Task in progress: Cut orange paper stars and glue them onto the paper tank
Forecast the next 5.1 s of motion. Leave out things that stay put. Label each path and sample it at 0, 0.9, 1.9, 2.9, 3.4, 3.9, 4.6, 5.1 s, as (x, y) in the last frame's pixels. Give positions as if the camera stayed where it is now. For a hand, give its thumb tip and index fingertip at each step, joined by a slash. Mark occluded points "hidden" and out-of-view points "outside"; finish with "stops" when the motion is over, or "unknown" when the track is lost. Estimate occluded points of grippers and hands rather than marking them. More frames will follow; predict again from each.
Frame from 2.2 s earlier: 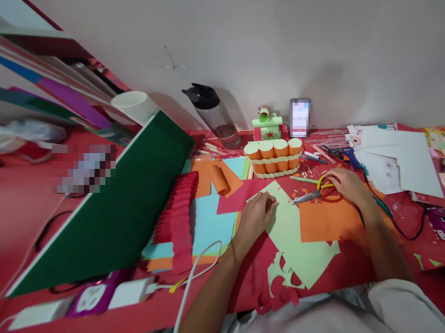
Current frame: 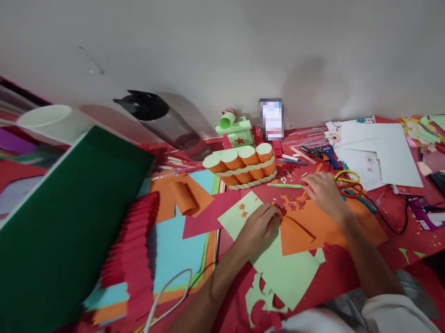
light green pen: (286, 186) (292, 196) (289, 215) (290, 202) (288, 202) (290, 202) (287, 203) (292, 201)
orange paper strip: (299, 228) (275, 205) stops
left hand: (276, 216)/(280, 218) (274, 211)/(272, 196) (282, 224)/(286, 221) (272, 226)/(272, 217) (270, 222)/(271, 218) stops
right hand: (306, 185)/(302, 182) (299, 191)/(299, 190) (272, 216)/(268, 216) (277, 205)/(279, 206) (276, 206)/(279, 207) (278, 208)/(281, 209) (273, 208)/(276, 208) (278, 206)/(283, 208)

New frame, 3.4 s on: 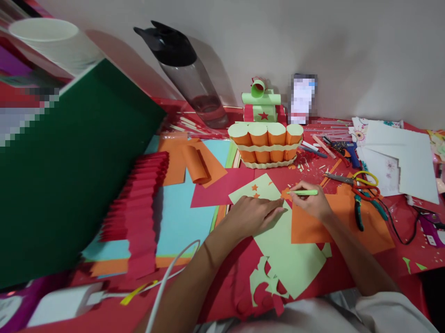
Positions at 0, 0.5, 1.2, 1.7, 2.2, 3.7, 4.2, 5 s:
light green pen: (303, 192) (304, 193) (302, 193) (308, 192) (305, 191) (306, 195) (303, 198) (302, 201)
left hand: (282, 209)/(280, 205) (281, 208)/(280, 204) (281, 207)/(280, 206) (281, 207)/(278, 207) (281, 206)/(280, 205) (276, 202)/(286, 191) (278, 204)/(290, 197) (285, 209)/(291, 195)
right hand: (290, 194)/(292, 196) (291, 196)/(293, 198) (287, 195)/(289, 195) (292, 194)/(296, 197) (291, 193)/(292, 194) (299, 197)/(300, 196) (296, 201)/(297, 200) (292, 208)/(292, 204)

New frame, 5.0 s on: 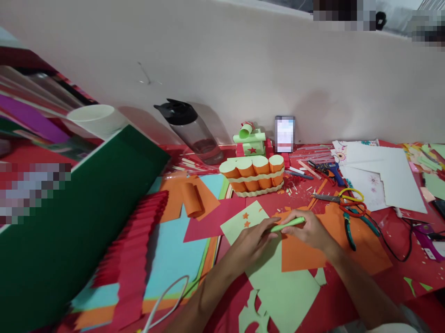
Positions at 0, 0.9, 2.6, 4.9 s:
light green pen: (289, 224) (304, 190) (304, 190) hidden
orange paper strip: (281, 217) (283, 215) (293, 219) (235, 166)
left hand: (275, 234)/(281, 219) (267, 218)/(272, 214) (290, 214)/(290, 220) (261, 167)/(256, 163)
right hand: (279, 232)/(280, 228) (290, 218)/(287, 210) (297, 210)/(293, 213) unknown

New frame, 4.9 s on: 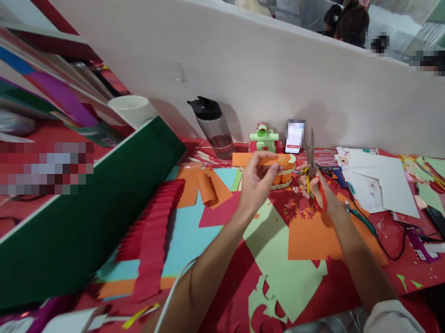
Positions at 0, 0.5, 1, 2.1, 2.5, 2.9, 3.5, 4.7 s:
scissors with red and yellow handles: hidden (295, 176) (295, 183) (290, 181) (289, 181) (289, 180) (288, 181) (307, 179)
orange paper strip: (259, 160) (250, 157) (257, 157) (259, 160) (259, 161) (260, 160) (259, 159) (277, 168)
left hand: (281, 162)/(275, 159) (269, 160)/(264, 156) (274, 162)/(266, 152) (273, 163)/(265, 154) (273, 163)/(265, 155) (273, 162)/(265, 155) (271, 162)/(264, 155) (271, 161)/(268, 165)

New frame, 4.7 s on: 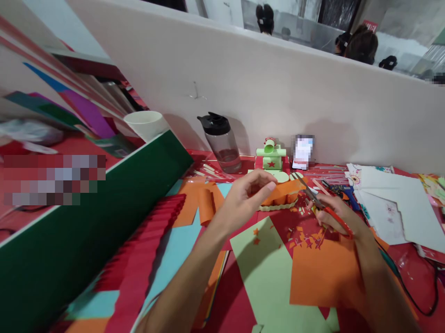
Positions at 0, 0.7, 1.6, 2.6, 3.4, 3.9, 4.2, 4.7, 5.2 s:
scissors with red and yellow handles: (318, 203) (308, 212) (302, 210) (297, 209) (313, 196) (314, 199) (327, 189) stops
orange paper strip: (284, 191) (278, 215) (272, 213) (266, 212) (275, 228) (281, 231) (292, 212) (288, 186) (276, 192)
left hand: (278, 183)/(275, 187) (288, 192)/(282, 202) (282, 188)/(273, 200) (279, 188)/(274, 199) (292, 205)/(286, 216) (298, 210)/(289, 219) (299, 206)/(304, 213) (310, 202)/(304, 206) (306, 195)/(300, 211)
right hand: (313, 214)/(309, 212) (302, 221)/(299, 219) (291, 224)/(293, 218) (289, 216)/(291, 220) (295, 214)/(301, 202) (300, 222)/(304, 205) (308, 205)/(315, 190) (306, 196)/(317, 188) (302, 197)/(314, 191)

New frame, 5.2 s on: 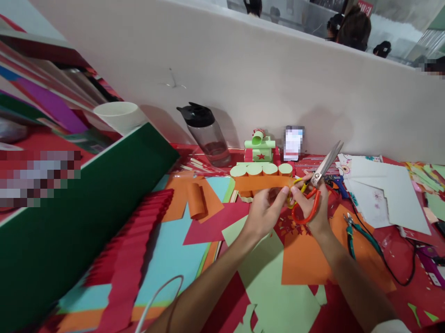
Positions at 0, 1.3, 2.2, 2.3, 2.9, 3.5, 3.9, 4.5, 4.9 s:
scissors with red and yellow handles: (314, 181) (286, 195) stops
orange paper strip: (263, 183) (245, 160) (250, 158) (255, 158) (264, 154) (266, 156) (267, 157) (263, 159) (249, 160)
left hand: (292, 185)/(287, 201) (265, 174)/(262, 180) (266, 173)/(259, 183) (265, 172)/(258, 183) (266, 168)/(261, 180) (268, 169)/(262, 180) (268, 169)/(262, 180) (267, 169)/(262, 180) (272, 173)/(261, 186)
right hand: (289, 187)/(302, 182) (281, 203)/(280, 204) (278, 203)/(282, 203) (279, 204)/(283, 204) (282, 204)/(283, 205) (283, 204)/(285, 205) (283, 204)/(286, 206) (283, 204)/(286, 205) (288, 202)/(281, 203)

